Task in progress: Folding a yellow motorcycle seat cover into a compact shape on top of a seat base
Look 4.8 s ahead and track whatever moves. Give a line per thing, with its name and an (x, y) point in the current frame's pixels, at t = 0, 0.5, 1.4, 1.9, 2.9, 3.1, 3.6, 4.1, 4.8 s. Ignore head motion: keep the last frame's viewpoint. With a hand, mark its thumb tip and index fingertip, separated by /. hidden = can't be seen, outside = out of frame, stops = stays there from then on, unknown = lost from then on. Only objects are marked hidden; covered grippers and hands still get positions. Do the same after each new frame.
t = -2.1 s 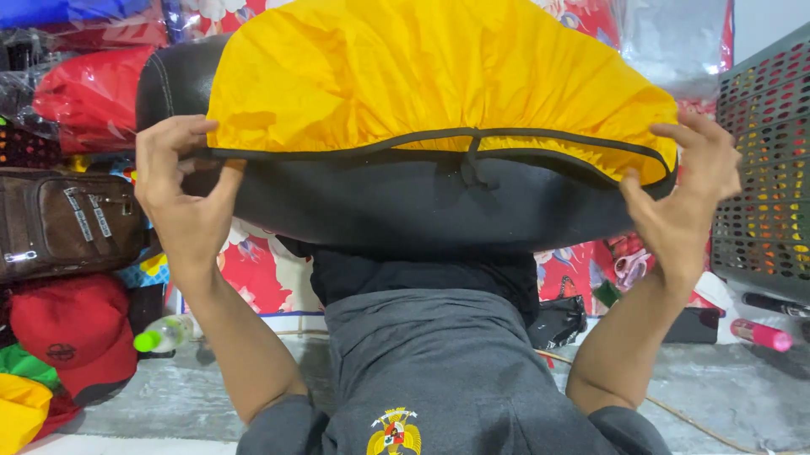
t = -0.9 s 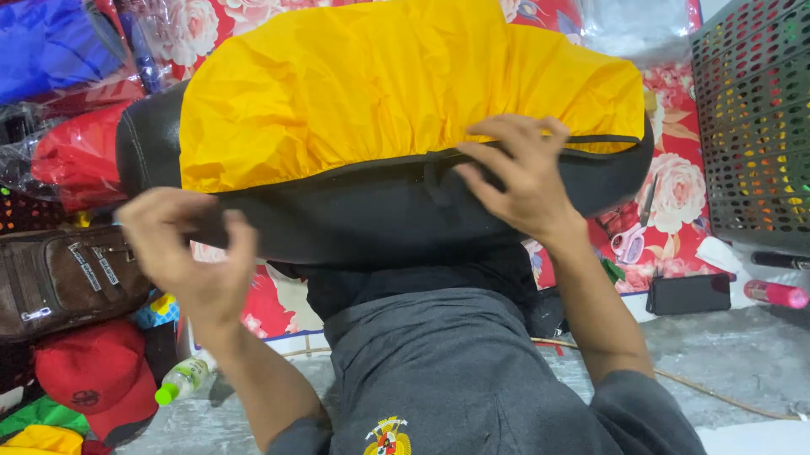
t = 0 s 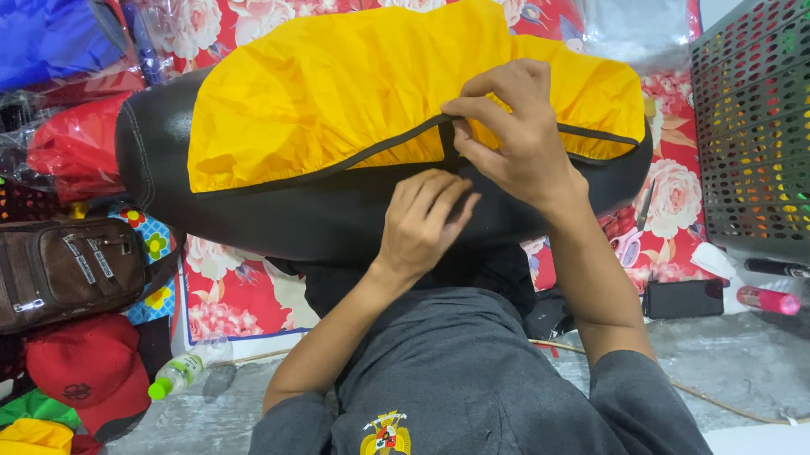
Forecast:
yellow seat cover with black trim: (413, 88) (413, 89) (414, 92) (417, 91) (406, 93) (411, 93) (425, 90) stops
left hand: (470, 194)/(464, 180) (452, 177)/(444, 156) (445, 199)/(443, 169) (249, 213)/(181, 174) (204, 224)/(178, 202) (292, 223)/(281, 215) (448, 163)/(451, 156) (451, 159)/(455, 154) (438, 157)/(455, 154)
right hand: (454, 120)/(449, 111) (457, 152)/(452, 137) (450, 152)/(442, 152) (441, 168)/(438, 156) (565, 153)/(572, 120) (636, 158)/(684, 144) (638, 163)/(649, 148) (628, 196)/(644, 186) (638, 200)/(655, 173)

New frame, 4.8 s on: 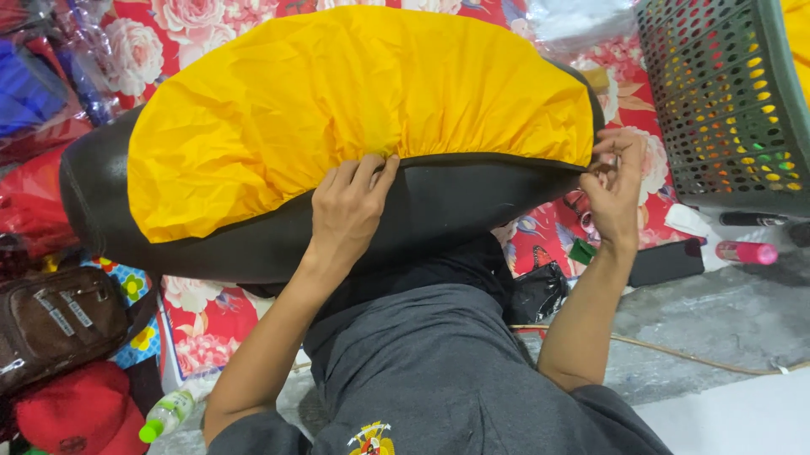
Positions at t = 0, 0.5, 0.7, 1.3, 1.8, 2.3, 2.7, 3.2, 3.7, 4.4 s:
yellow seat cover with black trim: (362, 101) (353, 103) (347, 106) (345, 109) (347, 108) (341, 108) stops
left hand: (378, 166)/(394, 160) (379, 168)/(390, 161) (383, 173)/(390, 162) (442, 145)/(430, 139) (431, 152)/(436, 143) (429, 151)/(434, 144) (429, 150)/(435, 142) (429, 152)/(437, 144) (421, 151)/(435, 144) (402, 186)/(388, 164)
right hand: (583, 176)/(593, 148) (552, 160)/(554, 157) (526, 165)/(527, 150) (551, 148)/(539, 165) (468, 156)/(472, 168) (480, 129)/(483, 120) (486, 132)/(491, 112) (496, 154)/(503, 146) (500, 178)/(512, 169) (566, 180)/(560, 171)

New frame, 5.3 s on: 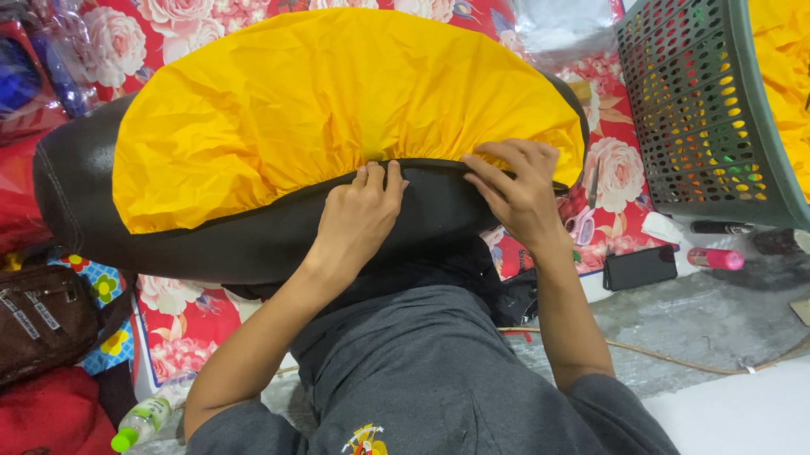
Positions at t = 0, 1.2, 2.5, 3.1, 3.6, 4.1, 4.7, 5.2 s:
yellow seat cover with black trim: (349, 101) (344, 101) (351, 107) (365, 104) (351, 103) (470, 54) (489, 87) (485, 81)
left hand: (402, 181)/(395, 162) (398, 182)/(391, 160) (124, 238)/(136, 237) (162, 245)/(152, 239) (107, 227)/(87, 245) (629, 99)/(651, 76) (406, 158)/(418, 137) (403, 157)/(415, 149)
right hand: (467, 171)/(463, 156) (433, 165)/(428, 153) (379, 169)/(366, 169) (383, 168)/(370, 166) (389, 191)/(378, 169) (388, 176)/(402, 170) (411, 160)/(422, 163) (432, 173)/(440, 168)

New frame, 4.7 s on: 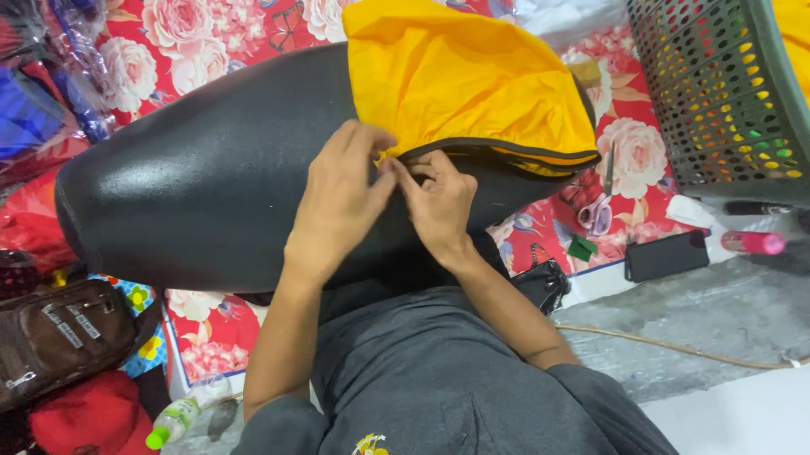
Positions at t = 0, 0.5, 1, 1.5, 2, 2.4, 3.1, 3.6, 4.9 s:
left hand: (383, 166)/(391, 144) (383, 164)/(394, 155) (400, 154)/(408, 146) (399, 146)/(406, 143) (394, 150)/(396, 147) (396, 152)/(393, 151) (395, 157)/(406, 154) stops
right hand: (394, 165)/(405, 167) (412, 179)/(420, 173) (589, 158)/(595, 139) (586, 151)/(583, 150) (553, 171)/(554, 170) (480, 154)/(472, 151) (477, 160)/(465, 162) (484, 157)/(475, 157) (499, 152)/(495, 145)

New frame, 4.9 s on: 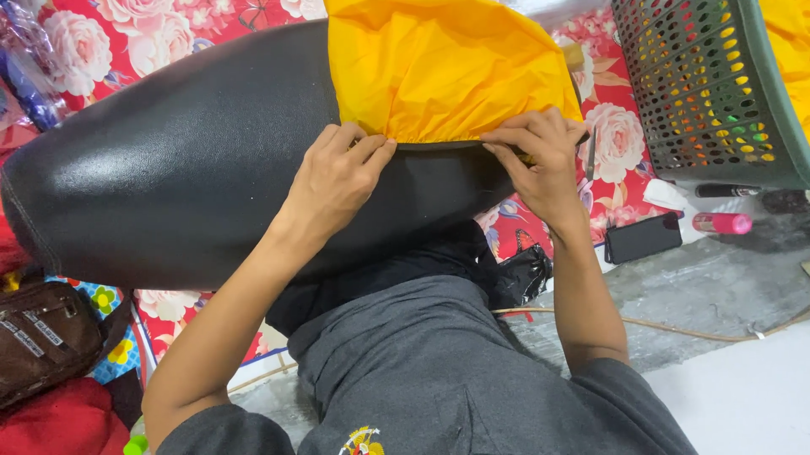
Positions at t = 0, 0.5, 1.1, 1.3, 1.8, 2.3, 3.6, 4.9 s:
right hand: (485, 140)/(482, 133) (493, 130)/(480, 119) (507, 148)/(495, 142) (531, 141)/(514, 140) (585, 144)/(576, 138) (564, 161)/(560, 154) (548, 165)/(550, 152) (549, 167)/(545, 169)

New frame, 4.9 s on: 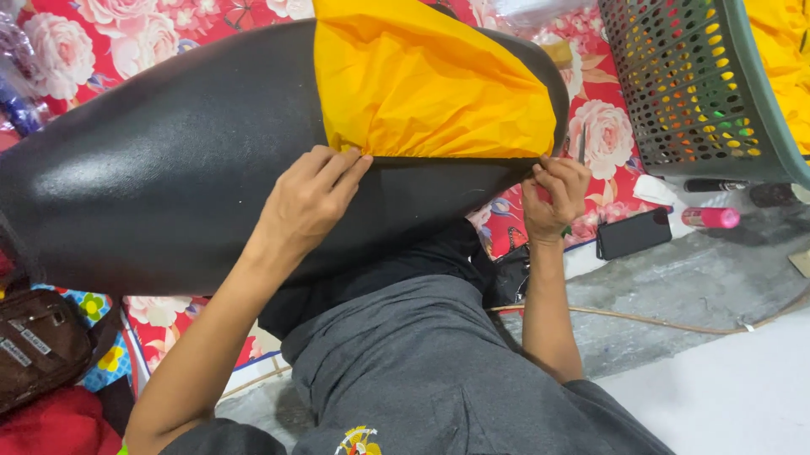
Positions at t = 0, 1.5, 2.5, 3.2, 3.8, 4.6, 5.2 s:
yellow seat cover with black trim: (428, 86) (392, 95) (378, 106) (380, 104) (373, 104) stops
left hand: (362, 167)/(366, 158) (351, 204)/(359, 190) (234, 132)/(231, 83) (239, 99)/(236, 79) (219, 61)/(214, 52) (235, 87)/(245, 54) (240, 86)/(254, 60)
right hand: (538, 167)/(533, 170) (539, 114)/(535, 98) (509, 114)/(505, 97) (377, 222)/(375, 184) (358, 249)/(346, 187) stops

